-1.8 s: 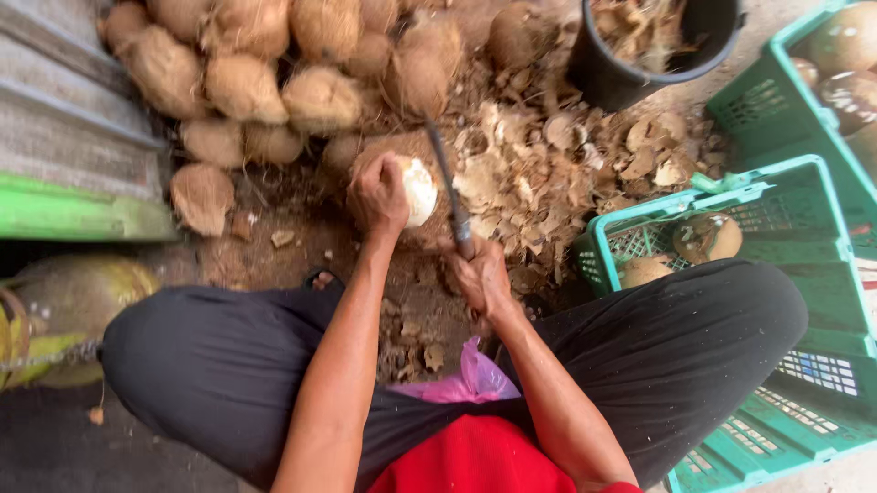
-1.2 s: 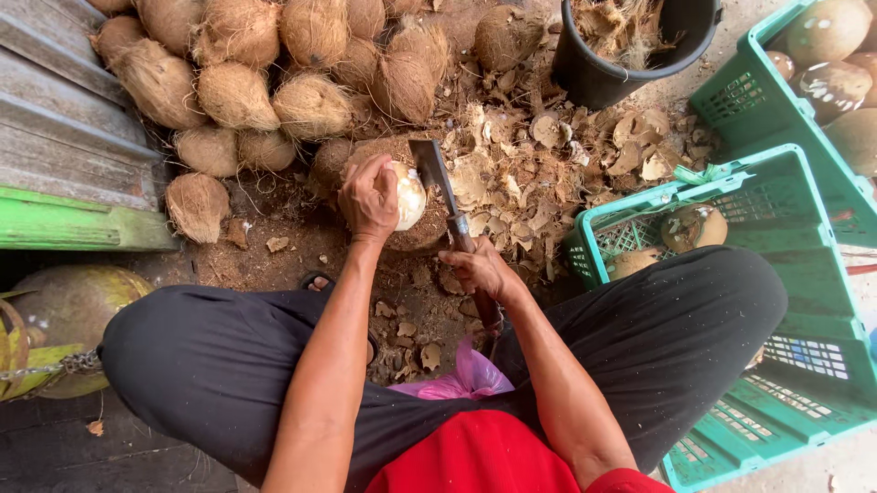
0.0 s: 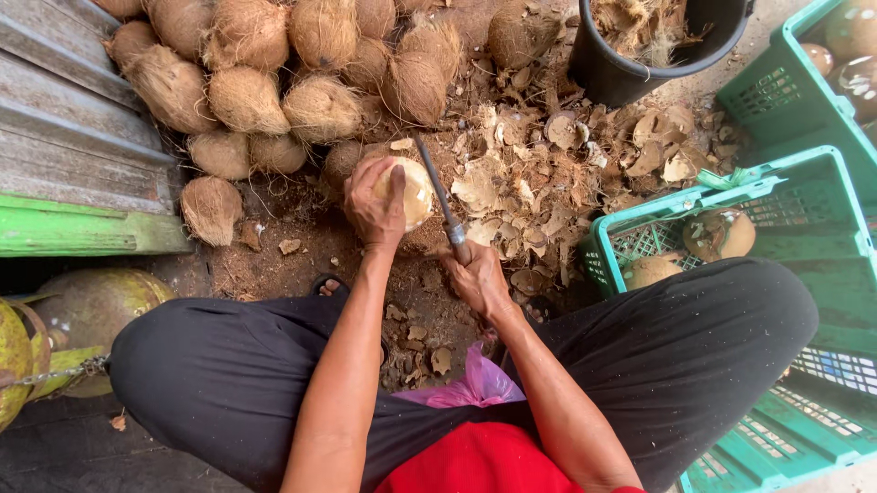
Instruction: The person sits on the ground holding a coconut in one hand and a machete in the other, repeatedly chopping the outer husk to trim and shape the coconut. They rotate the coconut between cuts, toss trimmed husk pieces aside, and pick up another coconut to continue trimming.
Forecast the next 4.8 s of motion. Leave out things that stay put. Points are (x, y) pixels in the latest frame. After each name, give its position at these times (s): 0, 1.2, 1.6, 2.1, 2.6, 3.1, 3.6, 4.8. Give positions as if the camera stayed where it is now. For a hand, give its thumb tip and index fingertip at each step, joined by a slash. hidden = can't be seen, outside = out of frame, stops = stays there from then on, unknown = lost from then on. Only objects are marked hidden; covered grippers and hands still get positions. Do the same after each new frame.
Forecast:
machete with wooden handle: (448, 215) (471, 205) (455, 209) (462, 206) (475, 207) (478, 206) (481, 203) (452, 222)
left hand: (401, 168)/(393, 163) (419, 179)/(381, 154) (392, 156)/(394, 166) (396, 157)/(398, 168) (386, 170)/(392, 177) (382, 173)/(389, 183) (378, 176)/(386, 185) (373, 172)/(379, 182)
right hand: (442, 251)/(452, 269) (451, 243)/(462, 260) (449, 242)/(467, 265) (470, 240)/(468, 256) (452, 244)/(467, 264) (453, 244)/(456, 263) (455, 248)/(461, 264) (447, 254)/(453, 272)

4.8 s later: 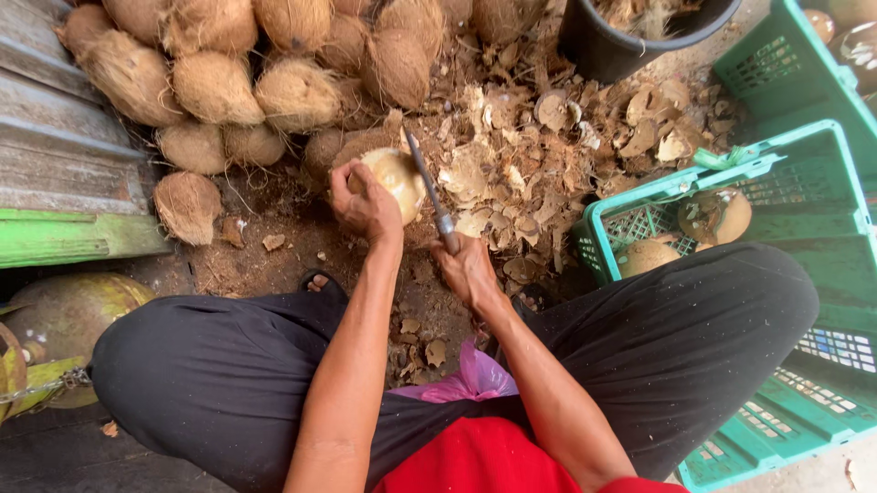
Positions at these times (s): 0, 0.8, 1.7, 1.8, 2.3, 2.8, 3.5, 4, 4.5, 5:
machete with wooden handle: (438, 208) (458, 192) (463, 169) (439, 177) (469, 165) (431, 182) (432, 193) (399, 172) (417, 192) (439, 199)
white peeled coconut: (391, 186) (378, 188) (372, 194) (370, 193) (382, 189) (381, 182) (370, 182) (495, 153) (627, 237) (613, 233)
left hand: (354, 159)/(361, 169) (355, 158)/(356, 145) (393, 223)/(352, 155) (395, 222)/(345, 149) (412, 222)/(362, 150) (404, 222)/(350, 149) (399, 194)/(340, 156) (520, 175)/(466, 117) (617, 249)/(654, 199) (229, 109)/(221, 115)
right hand: (435, 241)/(442, 259) (469, 229)/(484, 245) (447, 211)/(465, 231) (437, 221)/(457, 238) (456, 207)/(470, 225) (437, 225)/(451, 241) (448, 230)/(455, 245) (432, 231)/(439, 239) (433, 240)/(438, 242) (446, 244)/(448, 249)

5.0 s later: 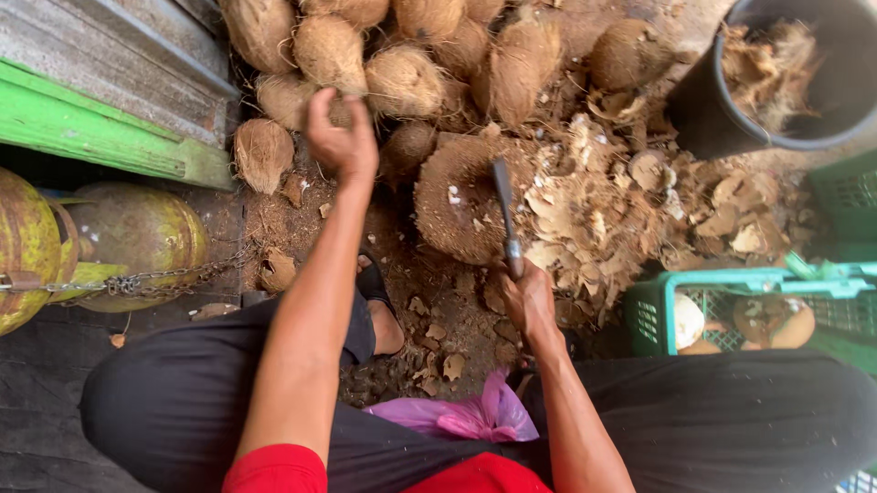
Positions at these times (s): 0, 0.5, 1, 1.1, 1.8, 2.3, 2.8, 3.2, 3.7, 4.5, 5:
machete with wooden handle: (508, 226) (577, 276) (577, 291) (560, 284) (602, 195) (541, 209) (654, 224) (594, 230) (586, 197) (623, 211) (536, 229)
brown hairy coconut: (263, 155) (269, 162) (275, 179) (283, 180) (380, 134) (460, 182) (455, 178) (453, 177) (455, 184) (457, 193) (460, 197)
left hand: (348, 87)/(338, 90) (303, 173)/(233, 141) (304, 194)/(238, 167) (312, 192)/(244, 170) (407, 158)/(363, 98) (480, 176)/(450, 116) (453, 150)/(430, 124) (448, 147)/(425, 124) (431, 142)/(435, 146) (440, 156)/(436, 150) (444, 159)/(439, 149)
right hand: (502, 271)/(501, 276) (547, 317)/(560, 343) (544, 332)/(553, 352) (533, 314)/(544, 336) (571, 222)/(565, 230) (525, 242)/(527, 255) (608, 242)/(597, 250) (561, 250)/(559, 264) (540, 247)/(550, 273) (540, 261)/(538, 285) (494, 262)/(500, 276)

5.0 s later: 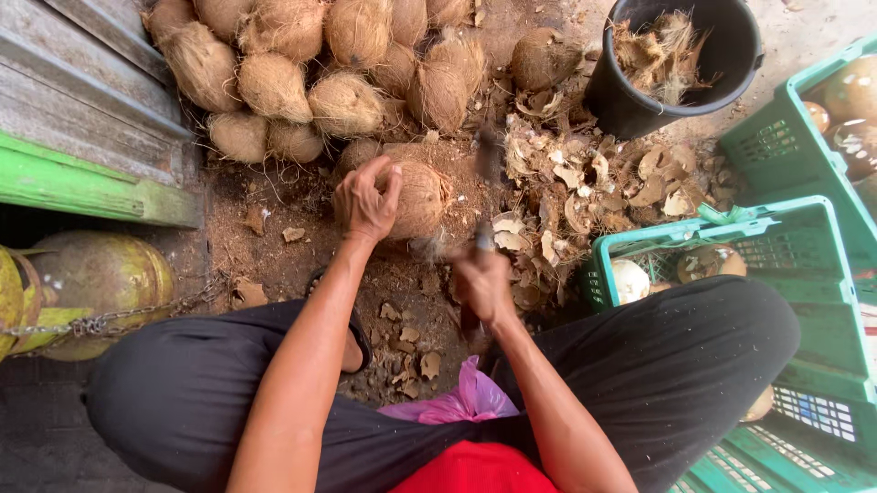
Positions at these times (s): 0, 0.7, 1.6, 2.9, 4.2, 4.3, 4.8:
machete with wooden handle: (485, 219) (474, 219) (463, 218) (656, 146) (474, 225) (474, 223) (636, 168)
brown hairy coconut: (408, 199) (409, 174) (401, 187) (426, 186) (419, 186) (417, 187) (419, 193)
left hand: (390, 167)/(387, 160) (431, 199)/(389, 121) (412, 184)/(367, 141) (409, 165)/(390, 148) (431, 172)/(399, 151) (428, 179)/(397, 151) (407, 166)/(391, 161)
right hand: (452, 256)/(459, 267) (462, 253)/(471, 265) (454, 252)/(462, 260) (540, 216)/(540, 243) (460, 260)/(479, 281) (464, 256)/(484, 278) (531, 228)/(534, 247)

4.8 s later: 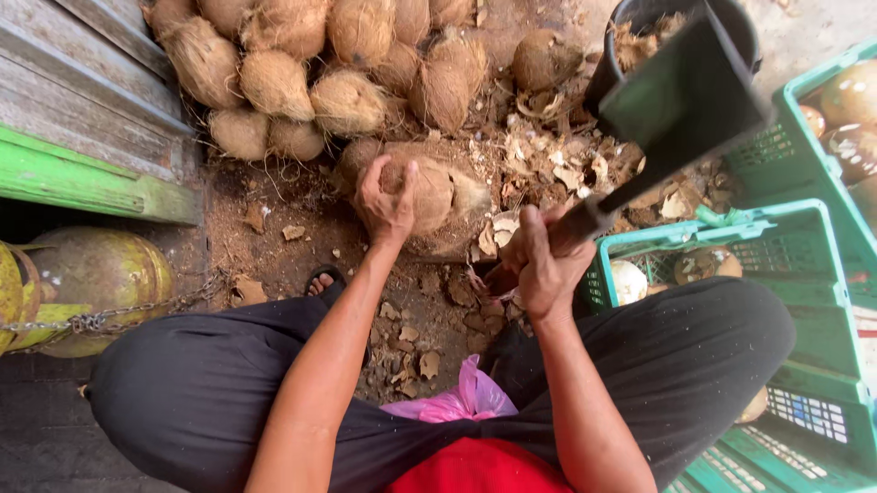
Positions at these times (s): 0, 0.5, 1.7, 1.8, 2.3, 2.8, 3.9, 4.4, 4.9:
machete with wooden handle: (637, 171) (597, 184) (535, 193) (530, 196) (524, 208) stops
strip of fibrous coconut husk: hidden hidden (467, 205) (467, 205) (458, 229) (443, 235) (457, 259) (448, 269) (459, 265)
left hand: (408, 166)/(392, 161) (437, 173)/(404, 156) (398, 176)/(382, 156) (401, 179)/(385, 158) (400, 181)/(381, 143) (433, 179)/(397, 145) (466, 196)/(432, 151) (441, 171)/(411, 150) (463, 186)/(428, 139)
right hand: (532, 229)/(534, 247) (514, 229)/(515, 255) (522, 223)/(548, 215) (520, 206)/(550, 186) (448, 227)/(472, 219) (441, 234)/(439, 236) (471, 242)/(467, 252) (464, 276)/(453, 282) (479, 261)/(477, 275)

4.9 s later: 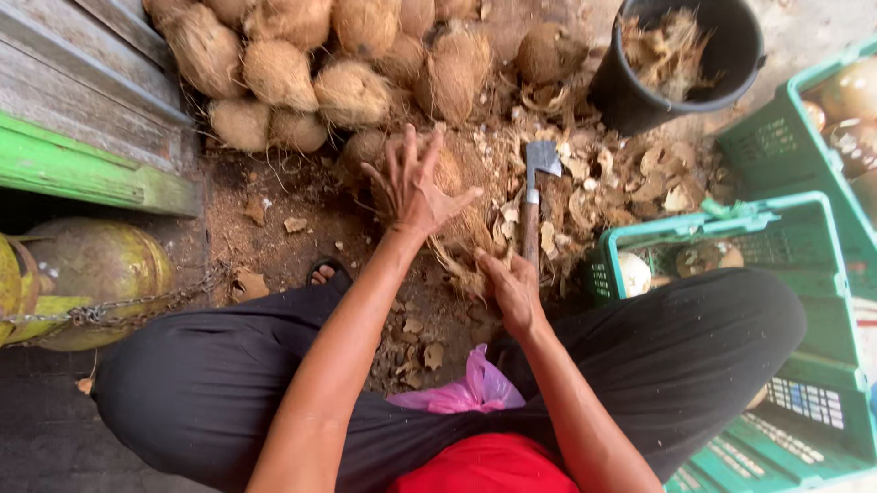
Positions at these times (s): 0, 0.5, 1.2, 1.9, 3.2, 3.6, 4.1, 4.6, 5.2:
machete with wooden handle: (532, 203) (532, 203) (532, 203) (530, 193) (520, 191) (496, 208) (524, 192) stops
brown hairy coconut: (428, 175) (413, 162) (416, 169) (411, 173) (425, 187) (421, 180) (429, 184) stops
strip of fibrous coconut husk: (463, 257) (461, 262) (553, 319) (703, 44) stops
left hand: (467, 178)/(433, 130) (452, 165)/(417, 127) (439, 143)/(422, 128) (440, 147)/(402, 132) (410, 141)/(413, 160) (415, 142)/(415, 152) (418, 146)/(411, 153) (425, 149)/(406, 153) (431, 154)/(413, 157)
right hand: (483, 254)/(481, 267) (477, 269)/(471, 280) (573, 333)/(567, 346) (512, 228)/(539, 210) (500, 244)/(505, 251) (485, 244)/(490, 255) (495, 245)/(502, 261) (492, 244)/(497, 261) (505, 234)/(512, 243)

